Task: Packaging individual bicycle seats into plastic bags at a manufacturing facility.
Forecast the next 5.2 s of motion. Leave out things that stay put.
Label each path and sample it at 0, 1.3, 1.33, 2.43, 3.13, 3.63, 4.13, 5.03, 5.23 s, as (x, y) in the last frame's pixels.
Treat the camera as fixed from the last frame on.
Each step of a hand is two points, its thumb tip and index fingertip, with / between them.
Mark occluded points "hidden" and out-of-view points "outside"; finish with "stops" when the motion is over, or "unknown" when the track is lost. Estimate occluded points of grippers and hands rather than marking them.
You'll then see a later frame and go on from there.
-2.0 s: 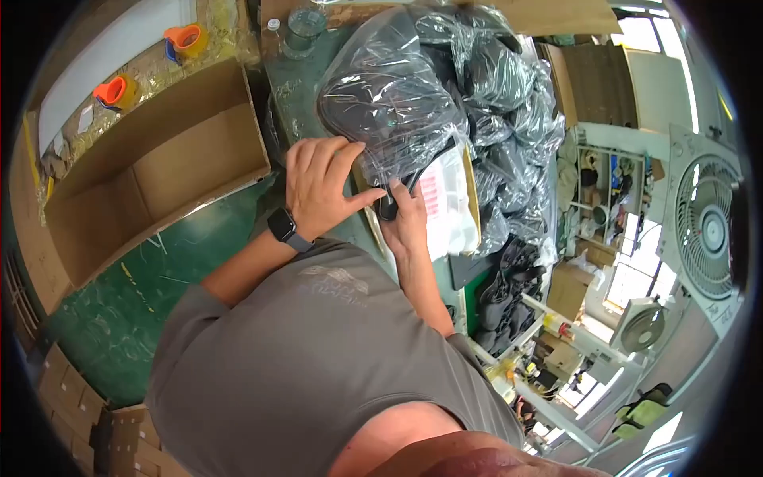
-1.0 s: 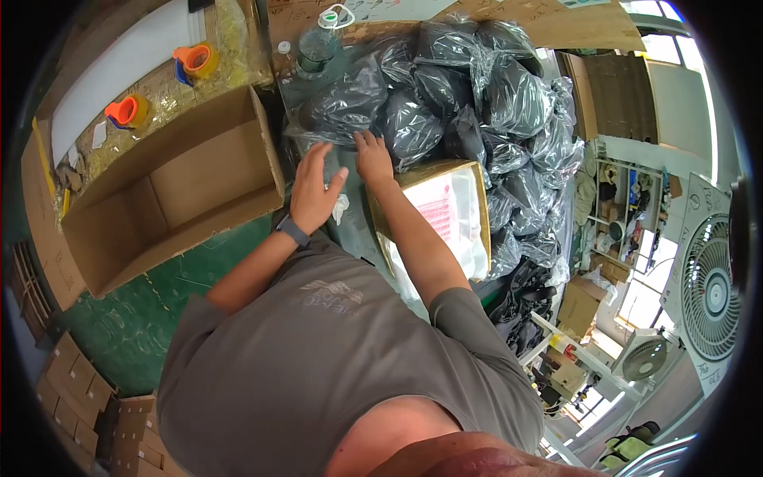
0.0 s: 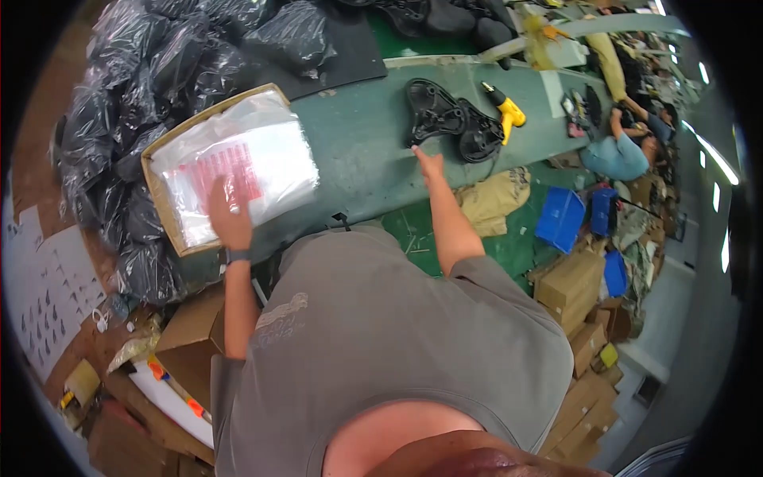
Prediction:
black bicycle seat: (434, 112) (324, 130) (316, 130) (213, 177) (209, 144) (90, 229) hidden hidden hidden
black bicycle seat: (479, 135) (479, 135) (479, 135) (479, 135) (479, 135) (479, 135) (479, 135) (470, 129) (425, 135)
clear plastic bag with red print: (232, 173) (244, 165) (246, 165) (175, 255) (170, 193) (94, 257) hidden hidden hidden
clear plastic bag with red print: hidden hidden hidden hidden hidden hidden (210, 195) (244, 166) (233, 173)
left hand: (241, 186)/(223, 175) (205, 175)/(214, 167) (206, 176)/(216, 169) (196, 265)/(184, 250) (163, 290)/(147, 293) (162, 329)/(144, 352) (242, 255)/(233, 242) (293, 157)/(283, 158) (295, 159)/(281, 165)
right hand: (416, 148)/(436, 150) (352, 177)/(342, 169) (343, 178)/(331, 170) (272, 239)/(242, 208) (237, 222)/(217, 183) (124, 256)/(101, 249) (329, 198)/(322, 189) (468, 115)/(479, 128) (416, 142)/(426, 134)

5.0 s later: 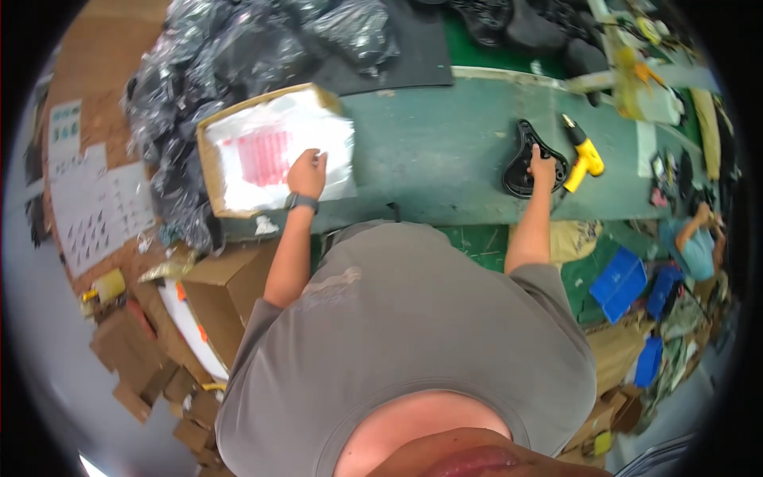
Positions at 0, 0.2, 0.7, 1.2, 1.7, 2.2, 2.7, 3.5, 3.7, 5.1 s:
black bicycle seat: (531, 161) (472, 158) (415, 165) (408, 148) (294, 172) (251, 172) (223, 193) (208, 180) (189, 198) hidden
clear plastic bag with red print: (280, 155) (274, 157) (280, 150) (294, 151) (246, 172) (239, 203) (204, 217) (178, 180) (183, 189) hidden
left hand: (328, 155)/(320, 153) (335, 154)/(323, 157) (333, 149)/(327, 152) (282, 147)/(288, 153) (279, 194)/(284, 191) (206, 220)/(209, 219) (168, 230)/(171, 219) (187, 226)/(176, 225) (161, 244)/(148, 242) (365, 223)/(375, 199)
right hand: (532, 144)/(544, 162) (462, 162)/(477, 155) (420, 209)/(448, 186) (409, 172)/(411, 180) (332, 216)/(325, 196) (300, 198)/(291, 200) (275, 221)/(258, 180) (245, 204)/(243, 173) (233, 214)/(220, 184) (436, 169)/(442, 160)

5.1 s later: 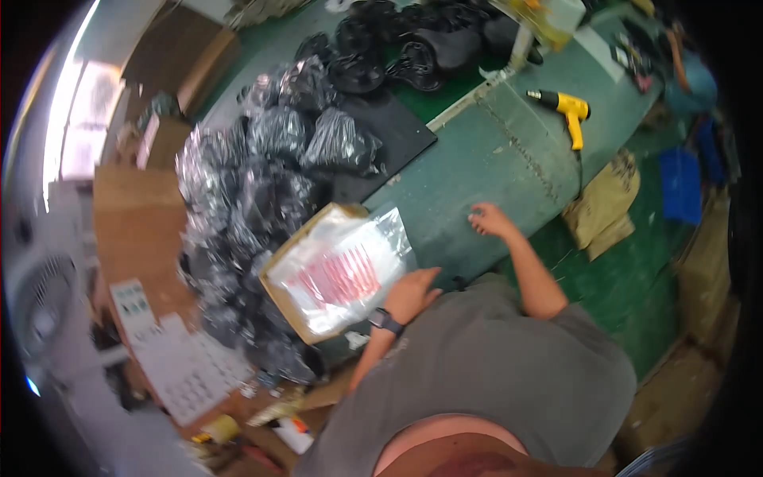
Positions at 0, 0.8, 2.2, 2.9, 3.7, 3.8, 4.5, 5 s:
black bicycle seat: (453, 45) (476, 62) (478, 220) stops
black bicycle seat: (414, 64) (414, 64) (429, 225) (433, 223) (415, 223) stops
black bicycle seat: (503, 33) (503, 33) (513, 42) (478, 74) (510, 157) stops
black bicycle seat: hidden outside outside outside (449, 19) (455, 21) (477, 68) (457, 109)
black bicycle seat: (356, 72) (356, 72) (356, 72) (356, 72) (356, 72) (356, 72) (401, 106) (404, 178)
left hand: (434, 291)/(433, 267) (421, 210)/(415, 193) (420, 234)/(424, 230) (405, 228)/(410, 219) (373, 106)/(352, 91) (369, 97)/(345, 82) (402, 125)/(393, 112) (399, 169)/(385, 174)
right hand: (471, 216)/(472, 206) (467, 76)/(481, 83) (509, 42)/(504, 49) (493, 94)/(483, 103) (437, 58)/(458, 47) (434, 55)/(457, 48) (485, 131)/(495, 114) (487, 154)/(479, 137)

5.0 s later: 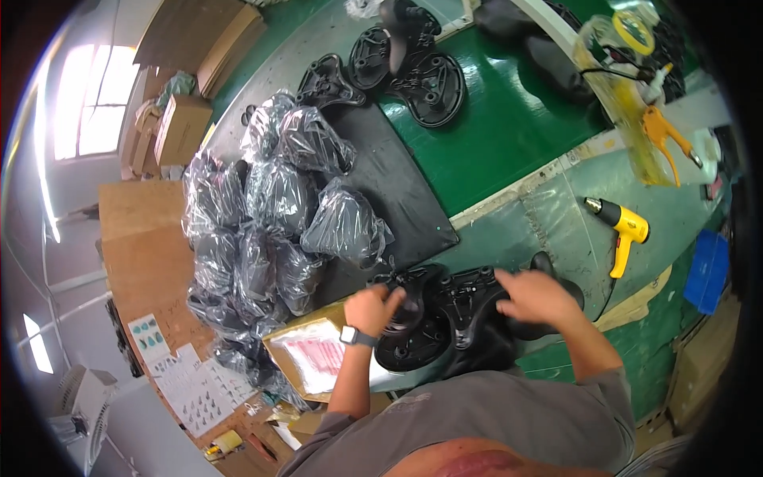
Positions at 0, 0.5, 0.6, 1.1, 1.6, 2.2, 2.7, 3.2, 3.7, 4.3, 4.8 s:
black bicycle seat: (471, 298) (495, 281) stops
black bicycle seat: (405, 298) (391, 305) stops
black bicycle seat: (432, 87) (409, 94) (402, 99) (443, 210) (380, 216) stops
black bicycle seat: (408, 26) (408, 26) (408, 26) (408, 26) (440, 78) (394, 263) (412, 251) stops
black bicycle seat: (372, 57) (372, 57) (372, 57) (372, 57) (372, 57) (372, 57) (386, 51) (435, 178) (401, 162) stops
black bicycle seat: (328, 81) (328, 81) (328, 81) (328, 81) (328, 81) (328, 81) (328, 81) (328, 81) (328, 81) (341, 98) (518, 382)
left hand: (401, 290)/(386, 287) (350, 192)/(333, 187) (351, 190)/(334, 185) (349, 192)/(333, 186) stops
right hand: (502, 304)/(503, 270) (423, 117)/(412, 84) (426, 119)/(416, 86) (481, 227)/(494, 182) (447, 103)/(425, 78) (450, 287)/(413, 276) (410, 74)/(427, 38) (470, 197)/(490, 164) (370, 101)/(368, 55) (370, 100)/(386, 94) (487, 413)/(486, 382)

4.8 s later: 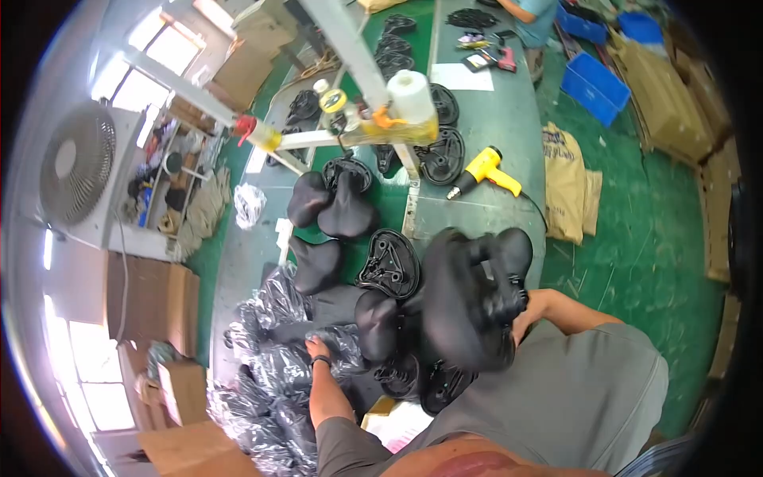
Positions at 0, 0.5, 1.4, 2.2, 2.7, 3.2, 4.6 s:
black bicycle seat: (471, 298) (470, 355) outside outside outside outside outside
clear plastic bag with red print: hidden (398, 460) (399, 455) (408, 474) outside outside outside
left hand: (319, 329)/(310, 333) (397, 419)/(394, 417) (424, 410)/(423, 415) (422, 443)/(421, 439) outside outside outside
right hand: (507, 347)/(480, 332) (504, 382)/(473, 358) (529, 405)/(520, 420) (466, 450)/(459, 435) (424, 467)/(422, 461) (451, 476)/(411, 473) (433, 466)/(408, 447)

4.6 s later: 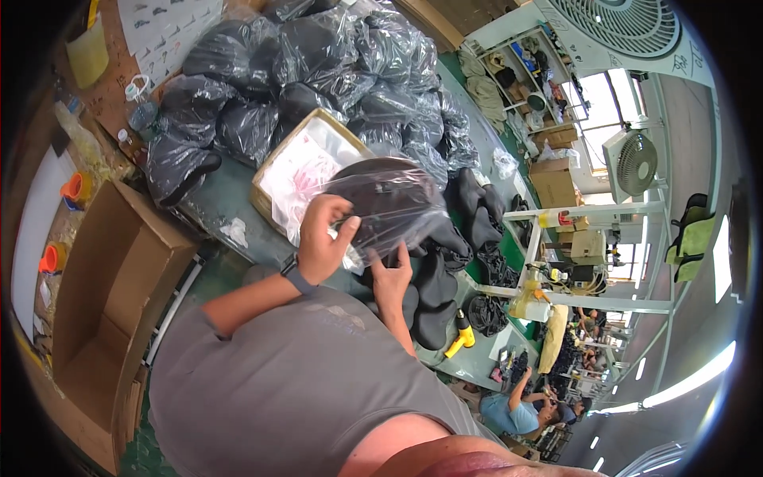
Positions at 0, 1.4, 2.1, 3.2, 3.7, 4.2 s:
black bicycle seat: hidden (378, 261) (437, 293) (370, 283) (398, 286) (380, 224)
clear plastic bag with red print: (304, 181) (305, 191) (313, 192) (313, 197) (318, 199) (321, 234)
left hand: (359, 223)/(347, 209) (321, 226)/(325, 199) (348, 226)/(348, 214) (340, 237)/(335, 236) (337, 234)/(340, 232) (301, 205)/(310, 205)
right hand: (369, 250)/(397, 233) (377, 279)/(391, 266) (429, 314)/(422, 314) (371, 274)/(378, 271) (389, 314)/(387, 304) (380, 262)/(362, 253)

